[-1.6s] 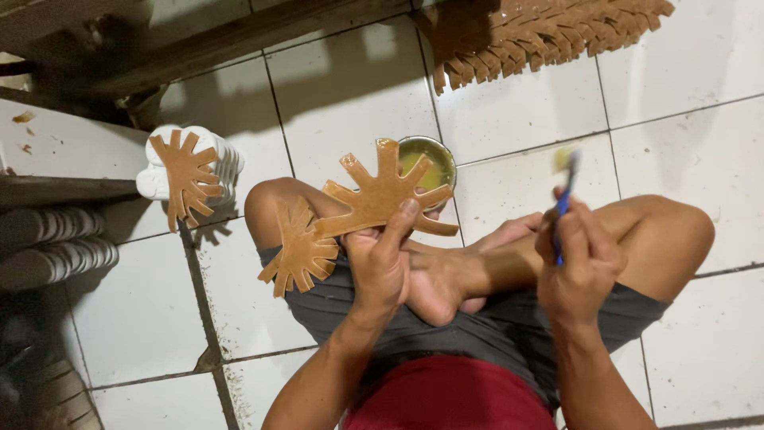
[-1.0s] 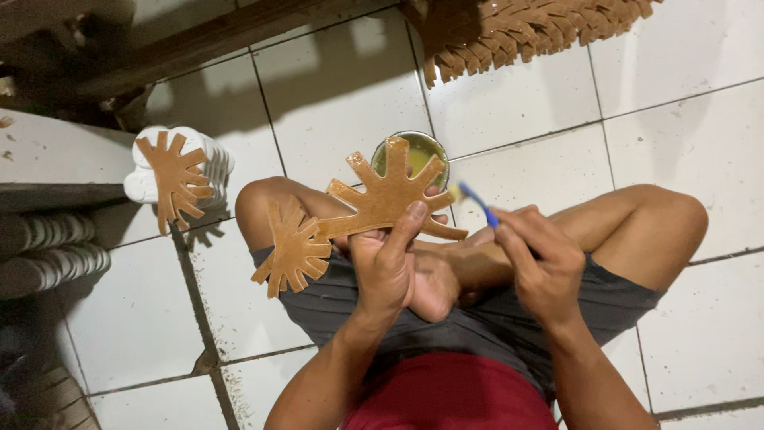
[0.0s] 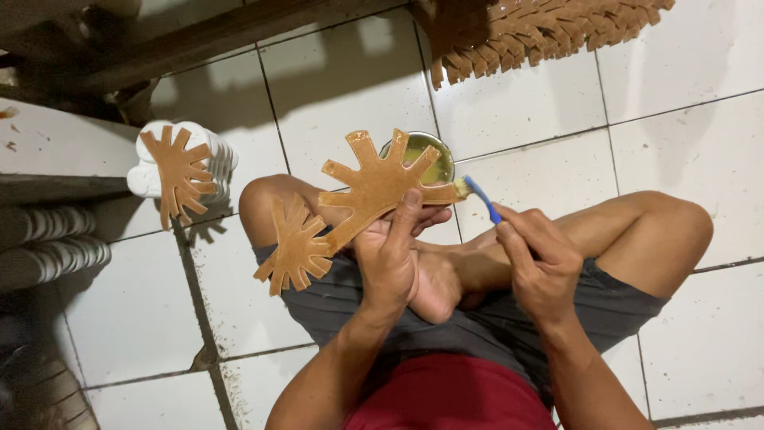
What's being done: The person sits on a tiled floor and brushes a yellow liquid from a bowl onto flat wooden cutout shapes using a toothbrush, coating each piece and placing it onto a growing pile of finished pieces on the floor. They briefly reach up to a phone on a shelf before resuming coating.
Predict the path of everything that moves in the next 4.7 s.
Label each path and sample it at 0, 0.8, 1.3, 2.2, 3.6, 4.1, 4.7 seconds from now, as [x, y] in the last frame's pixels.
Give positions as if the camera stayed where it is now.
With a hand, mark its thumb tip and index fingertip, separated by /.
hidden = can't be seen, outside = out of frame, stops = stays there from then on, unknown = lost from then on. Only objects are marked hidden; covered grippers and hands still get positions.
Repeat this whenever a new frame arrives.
blue toothbrush: [487, 204] [556, 170] [537, 164] [522, 173] hidden [477, 220] [496, 210]
brown fan-shaped cutout: [382, 186] [386, 157] [417, 75] [424, 58] hidden hidden hidden
brown fan-shaped cutout: [294, 246] [294, 246] hidden hidden [297, 246] [401, 278] [415, 285]
left hand: [411, 196]/[422, 183] [401, 184]/[403, 181] [403, 71]/[410, 76] [405, 62]/[408, 73] [303, 226]/[297, 220] [399, 252]/[405, 220] [412, 255]/[423, 217]
right hand: [506, 225]/[501, 202] [564, 187]/[556, 172] [541, 183]/[538, 170] [529, 192]/[526, 180] [654, 198]/[647, 184] [500, 240]/[495, 217] [509, 235]/[501, 214]

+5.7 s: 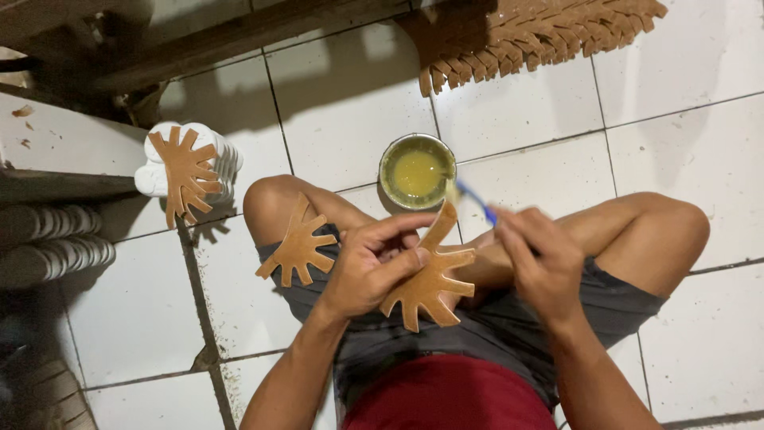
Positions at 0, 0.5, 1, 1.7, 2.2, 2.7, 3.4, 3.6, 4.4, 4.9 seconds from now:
blue toothbrush: [482, 208] [497, 229] [509, 198] [486, 229] [575, 186] [494, 219] [487, 231] [487, 198] [598, 173] [495, 205]
brown fan-shaped cutout: [427, 276] [429, 260] [426, 258] [413, 250] [395, 234] [400, 233] [403, 231] [381, 222] stops
left hand: [425, 257]/[436, 218] [428, 248]/[438, 221] [419, 244]/[429, 214] [417, 243]/[432, 224] [408, 236]/[408, 207] [416, 227]/[405, 205] [413, 225]/[403, 193] [376, 213]/[386, 188] [398, 226]/[397, 202] [398, 231]/[394, 189]
right hand: [510, 227]/[502, 204] [517, 246]/[510, 225] [526, 218]/[520, 195] [507, 243]/[501, 223] [580, 208]/[575, 188] [513, 239]/[507, 219] [508, 243]/[502, 224] [497, 215]/[492, 197] [600, 199]/[594, 186] [510, 224]/[504, 199]

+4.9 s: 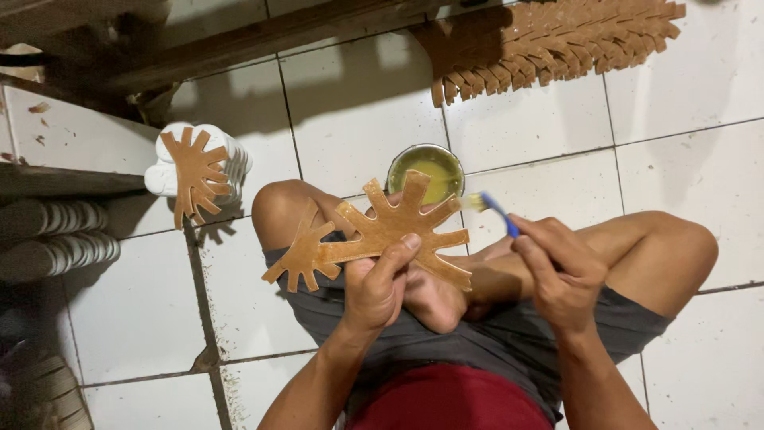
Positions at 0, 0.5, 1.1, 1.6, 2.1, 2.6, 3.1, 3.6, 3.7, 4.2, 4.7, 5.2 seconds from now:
blue toothbrush: [505, 219] [506, 231] [514, 244] [507, 235] [599, 209] [488, 234] [497, 238] [486, 233] [493, 217] [528, 198] [520, 203] [518, 200]
brown fan-shaped cutout: [396, 229] [403, 230] [399, 223] [400, 221] [394, 214] [396, 197] [402, 192] [394, 178] [377, 170] [410, 80] [426, 61] [431, 59]
left hand: [407, 241]/[405, 198] [405, 244]/[407, 210] [403, 235]/[393, 198] [408, 232]/[397, 188] [403, 222]/[396, 178] [397, 208]/[356, 170] [404, 205]/[365, 164] [391, 194]/[374, 164] [379, 183]/[379, 165] [391, 91]/[394, 92] [407, 71]/[411, 72] [399, 87]/[399, 86]
right hand: [520, 238]/[514, 213] [524, 248]/[518, 224] [530, 267]/[528, 242] [524, 255]/[518, 231] [606, 229]/[594, 210] [504, 255]/[501, 234] [513, 253]/[511, 234] [505, 254]/[500, 235] [508, 236]/[502, 218] [532, 216]/[529, 203] [524, 221]/[522, 208] [523, 218]/[520, 205]

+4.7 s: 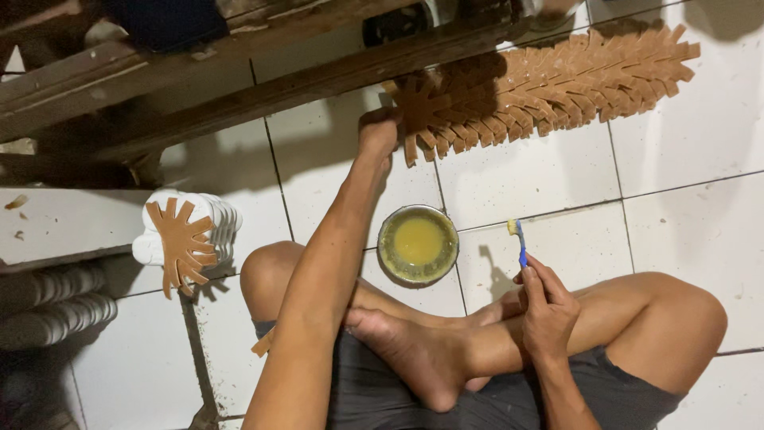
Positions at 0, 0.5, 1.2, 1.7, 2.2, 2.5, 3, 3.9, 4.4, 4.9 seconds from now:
blue toothbrush: [522, 251] [519, 248] [453, 232] [462, 261] [477, 309] [483, 313] [520, 270] [525, 271] [494, 319] [518, 283]
brown fan-shaped cutout: [178, 236] [178, 236] [187, 221] [119, 227] [402, 385] [413, 391] [415, 399] [415, 383] [411, 359] [409, 360]
left hand: [402, 108]/[406, 107] [393, 126]/[394, 122] [198, 228]/[192, 224] [117, 223]/[116, 218] [403, 340]/[412, 300] [412, 344]/[423, 303] [410, 349]/[421, 303] [412, 348]/[426, 309] [424, 334]/[440, 305] [420, 331]/[435, 304]
right hand: [527, 271]/[524, 256] [525, 269]/[522, 252] [470, 252]/[466, 238] [634, 275]/[631, 255] [497, 327]/[492, 304] [500, 327]/[495, 304] [533, 294]/[523, 272] [544, 299]/[539, 275] [521, 338]/[512, 318] [541, 309]/[532, 286]

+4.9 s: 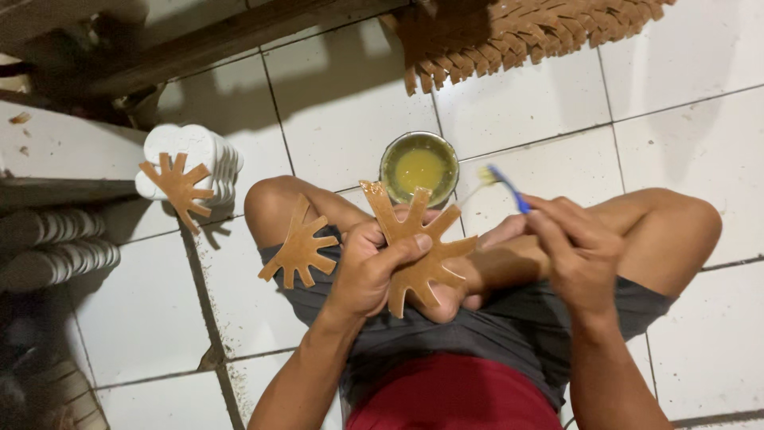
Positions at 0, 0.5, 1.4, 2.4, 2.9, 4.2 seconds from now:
blue toothbrush: [514, 196] [501, 228] [485, 194] [534, 211] [495, 211] [501, 222]
brown fan-shaped cutout: [415, 250] [392, 226] [391, 226] [394, 216] [393, 218] [388, 209]
left hand: [423, 238]/[437, 216] [411, 236]/[416, 204] [398, 228]/[409, 193] [410, 223]/[409, 198] [409, 225]/[412, 200] [407, 212]/[410, 187]
right hand: [537, 218]/[528, 197] [522, 251]/[514, 230] [503, 211]/[495, 192] [547, 229]/[546, 209] [515, 233]/[510, 211] [516, 235]/[512, 214]

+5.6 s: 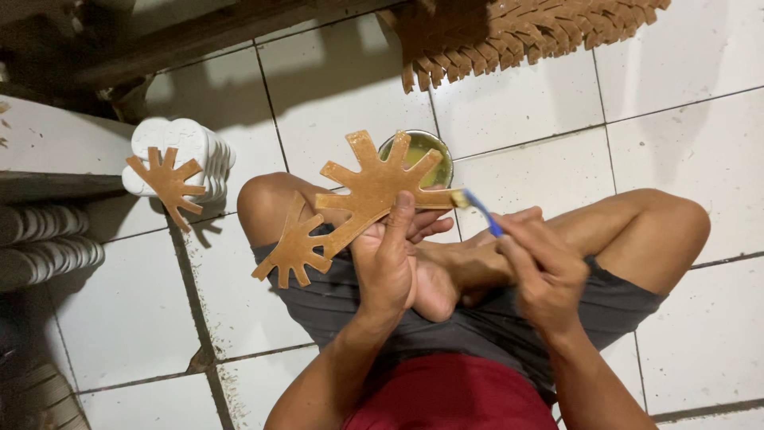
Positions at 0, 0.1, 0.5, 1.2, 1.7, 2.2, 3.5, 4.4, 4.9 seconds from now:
blue toothbrush: [487, 217] [488, 209] [506, 219] [560, 162] [539, 166] [528, 168] [546, 163] [490, 213] [491, 211]
brown fan-shaped cutout: [380, 189] [378, 189] [372, 186] [355, 109] [396, 45] [399, 47] stops
brown fan-shaped cutout: [291, 248] [291, 248] [291, 248] [291, 248] hidden hidden [262, 261] [425, 289] [423, 292]
left hand: [401, 197]/[418, 184] [399, 196]/[414, 183] [395, 195]/[409, 183] [348, 124]/[356, 126] [375, 53]/[381, 58] [382, 56]/[387, 63] [316, 239]/[289, 222] [421, 241]/[428, 209] [419, 248]/[427, 213]
right hand: [511, 236]/[505, 214] [510, 233]/[502, 207] [517, 233]/[510, 208] [562, 179]/[557, 166] [542, 184]/[542, 170] [533, 186]/[532, 172] [560, 175]/[558, 169] [507, 232]/[501, 207] [508, 235]/[503, 211]

